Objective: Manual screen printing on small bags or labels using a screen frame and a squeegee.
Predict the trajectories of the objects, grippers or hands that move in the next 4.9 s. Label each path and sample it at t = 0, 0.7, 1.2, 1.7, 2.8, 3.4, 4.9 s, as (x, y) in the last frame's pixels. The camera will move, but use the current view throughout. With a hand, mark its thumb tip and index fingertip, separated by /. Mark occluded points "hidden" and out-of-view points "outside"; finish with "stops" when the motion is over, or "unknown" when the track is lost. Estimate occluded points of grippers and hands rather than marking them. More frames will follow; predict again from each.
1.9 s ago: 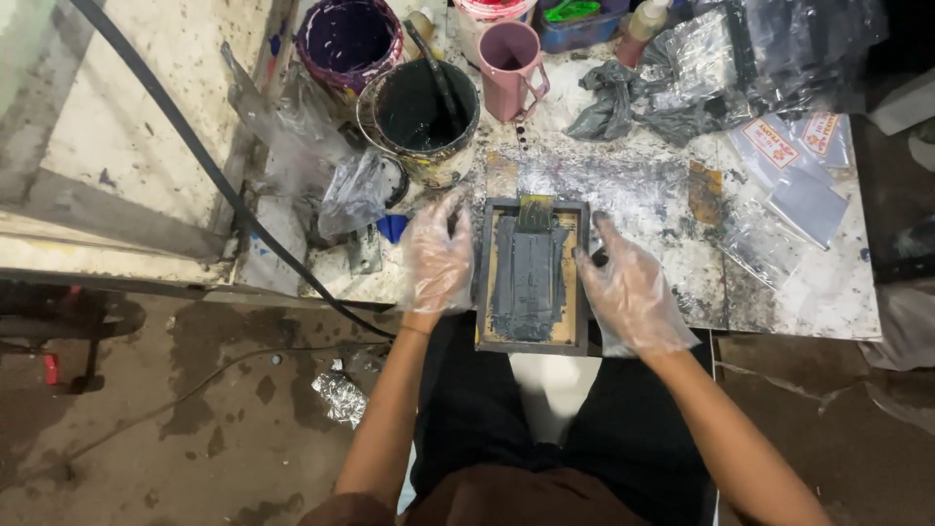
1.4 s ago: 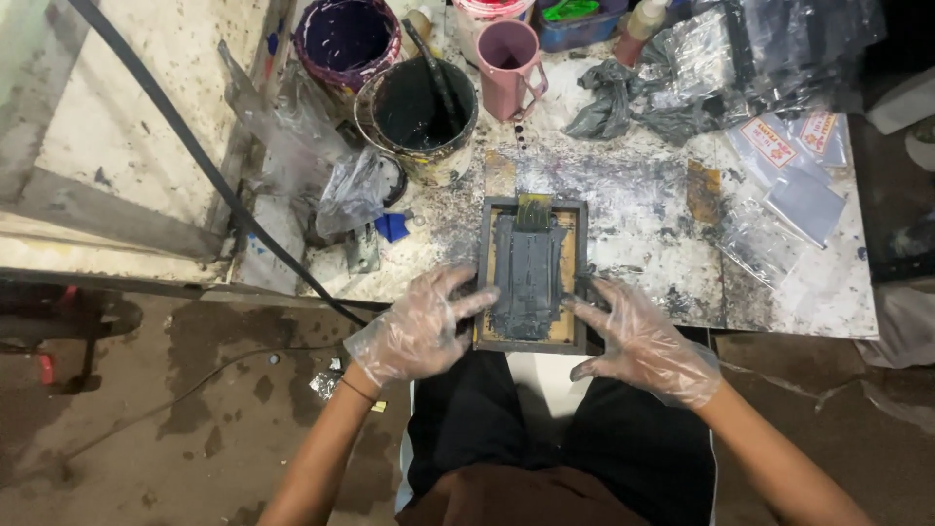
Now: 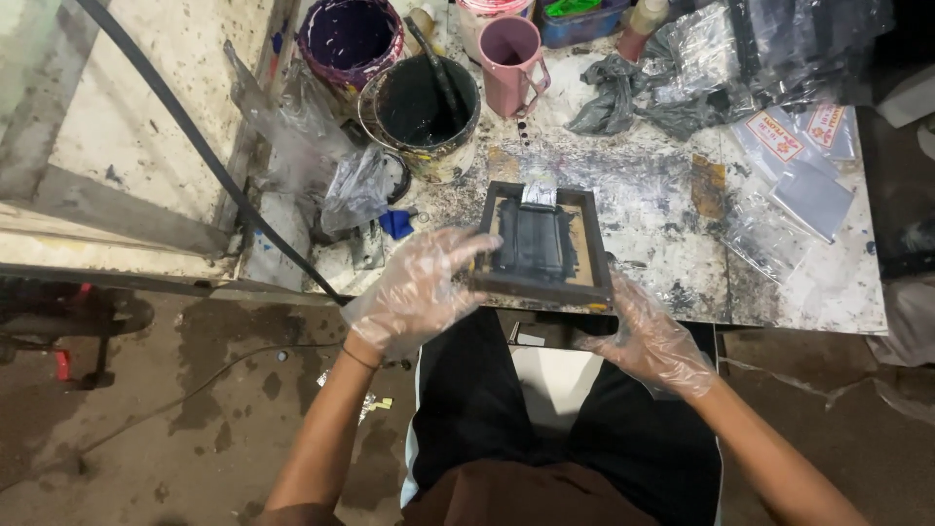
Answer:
wooden screen printing frame: (542, 245) (588, 221) (619, 246) (621, 269) (617, 270) (613, 271) (608, 267)
small yellow-green squeegee: (539, 197) (539, 197) (539, 197) (539, 197) (539, 197) (622, 208) (603, 236)
left hand: (490, 292)/(502, 240) (541, 267)/(540, 211) (578, 295)/(580, 255) (549, 330)/(573, 287) (542, 332)/(551, 251) (571, 313)/(571, 211) (563, 316)/(567, 209)
right hand: (584, 350)/(594, 274) (651, 307)/(691, 263) (680, 318)/(679, 319) (663, 358)/(667, 345) (663, 330)/(661, 316) (645, 202)/(594, 187) (622, 244)/(620, 231)

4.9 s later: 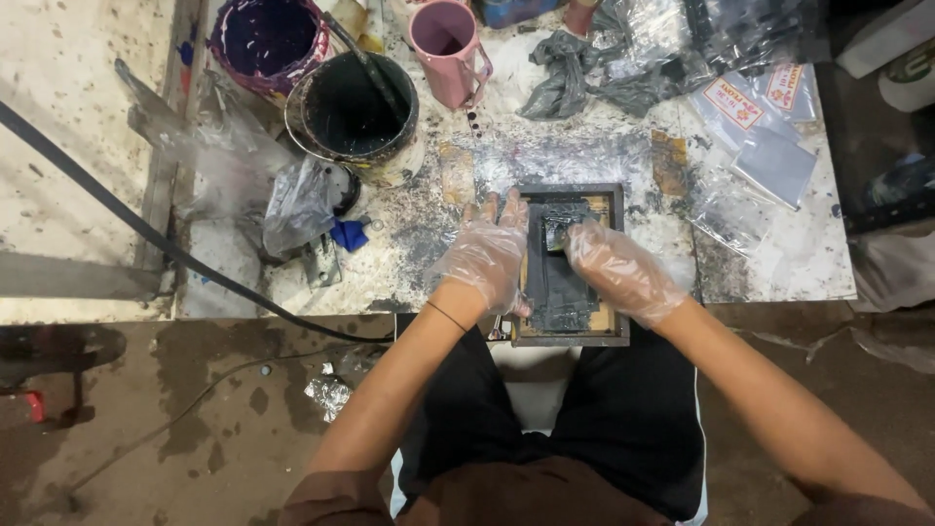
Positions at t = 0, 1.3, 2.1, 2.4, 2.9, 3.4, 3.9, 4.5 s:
small yellow-green squeegee: (560, 234) (560, 228) (568, 233) (559, 219) (579, 302) (560, 281) (591, 231) (587, 272)
right hand: (586, 234)/(583, 219) (574, 232)/(573, 222) (583, 235)/(581, 215) (576, 222)/(570, 210) (588, 307)/(578, 288) (582, 273)/(575, 261) (594, 241)/(588, 228) (597, 275)/(591, 263)

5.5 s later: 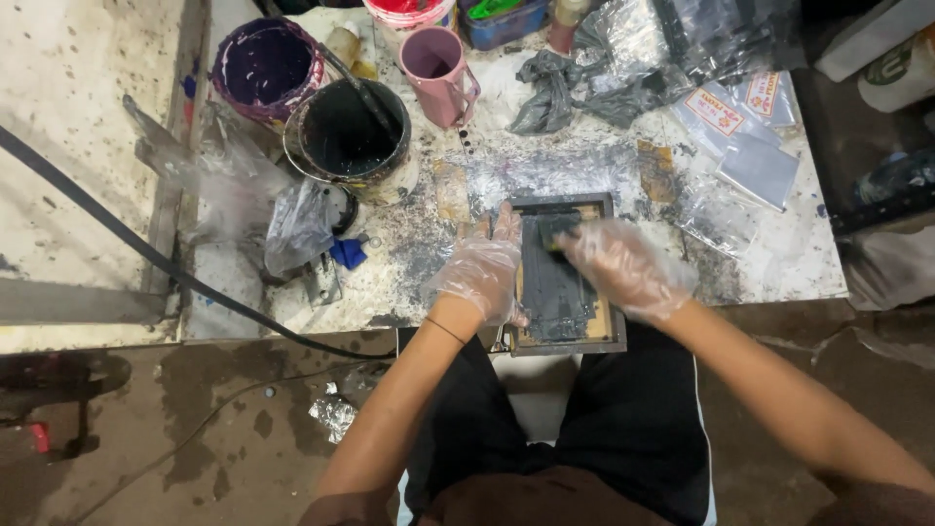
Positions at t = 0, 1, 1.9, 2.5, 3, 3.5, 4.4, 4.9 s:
small yellow-green squeegee: (555, 238) (561, 227) (574, 313) (554, 210) (570, 316) (556, 288) (557, 205) (565, 208)
right hand: (553, 258)/(548, 253) (569, 237)/(559, 228) (586, 317)/(568, 297) (572, 218)/(564, 201) (583, 324)/(571, 310) (573, 294)/(561, 283) (570, 212)/(574, 169) (652, 298)/(633, 255)

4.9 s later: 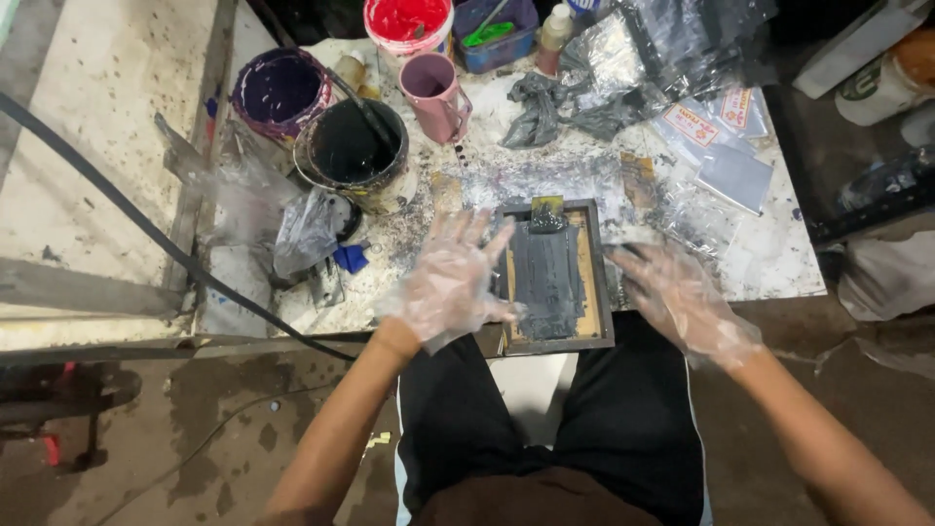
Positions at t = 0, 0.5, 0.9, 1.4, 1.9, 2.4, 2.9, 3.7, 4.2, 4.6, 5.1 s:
wooden screen printing frame: (557, 276) (557, 276) (555, 268) (554, 267) (556, 266) (560, 260) (579, 214) (613, 262) (609, 268) (611, 272) (613, 254)
left hand: (523, 322)/(512, 222) (512, 365)/(529, 290) (503, 360)/(527, 293) (500, 353)/(522, 287) (511, 351)/(522, 276) (521, 336)/(510, 262) (493, 298)/(453, 239) (493, 312)/(451, 242) (500, 300)/(457, 236) (487, 297)/(448, 239) (475, 299)/(450, 250)
right hand: (635, 289)/(617, 250) (605, 370)/(598, 287) (608, 359)/(595, 289) (618, 348)/(598, 289) (613, 343)/(606, 274) (622, 330)/(617, 290) (650, 258)/(657, 245) (673, 329)/(671, 322) (672, 338)/(669, 329) (670, 345)/(670, 334) (680, 324)/(684, 309)

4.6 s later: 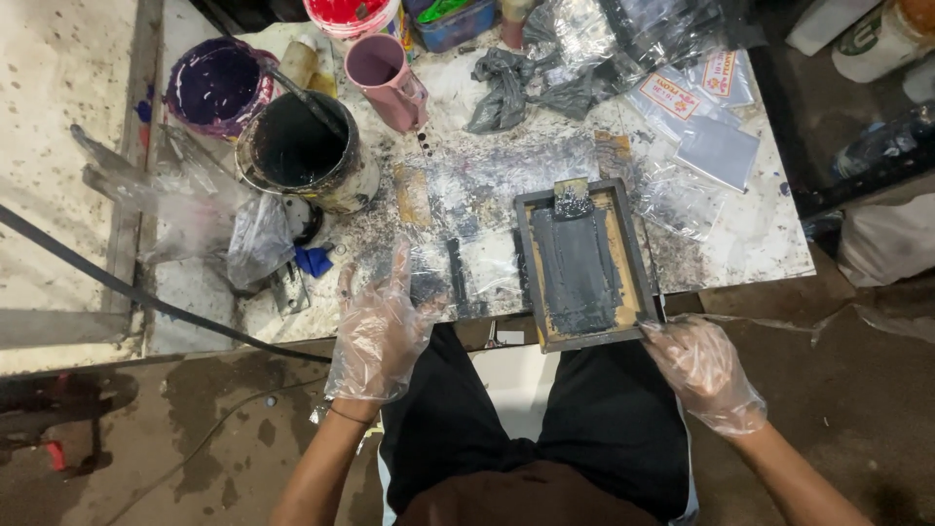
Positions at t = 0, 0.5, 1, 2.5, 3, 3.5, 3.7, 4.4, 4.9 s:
small yellow-green squeegee: (571, 199) (571, 199) (571, 199) (571, 199) (570, 190) (573, 228) (571, 240) (569, 276) (573, 267)
left hand: (448, 304)/(402, 244) (439, 304)/(410, 253) (431, 319)/(421, 274) (484, 306)/(488, 263) (550, 318)/(533, 216) (541, 302)/(529, 219) (544, 317)/(532, 215) (542, 307)/(531, 217) (534, 283)/(529, 215)
right hand: (648, 338)/(647, 327) (656, 317)/(659, 302) (648, 329)/(645, 316) (647, 263)/(639, 236) (583, 196)/(573, 174) (601, 240)/(602, 226) (597, 251)/(602, 241) (582, 280)/(584, 278) (591, 269)/(590, 259)

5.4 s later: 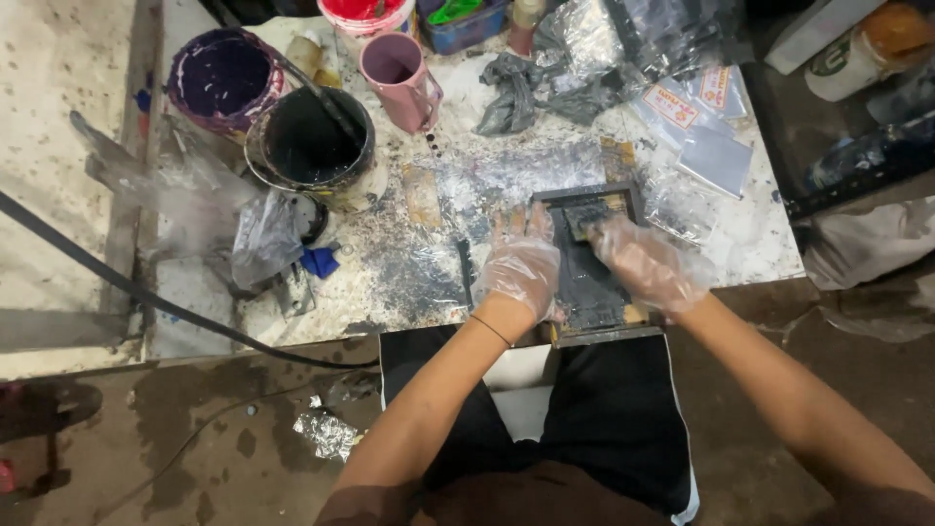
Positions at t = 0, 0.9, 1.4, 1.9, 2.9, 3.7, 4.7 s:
small yellow-green squeegee: (587, 231) (603, 282) (583, 260) (588, 224) (586, 225) (608, 280) (607, 310)
left hand: (539, 271)/(546, 217) (565, 326)/(547, 224) (567, 323)/(548, 221) (566, 327)/(548, 221) (564, 320)/(544, 216) (562, 321)/(546, 218) (556, 329)/(543, 230)
right hand: (576, 243)/(574, 227) (609, 278)/(601, 273) (593, 253)/(595, 244) (601, 227)/(594, 215) (613, 232)/(619, 221) (631, 264)/(640, 261) (630, 293)/(620, 274)

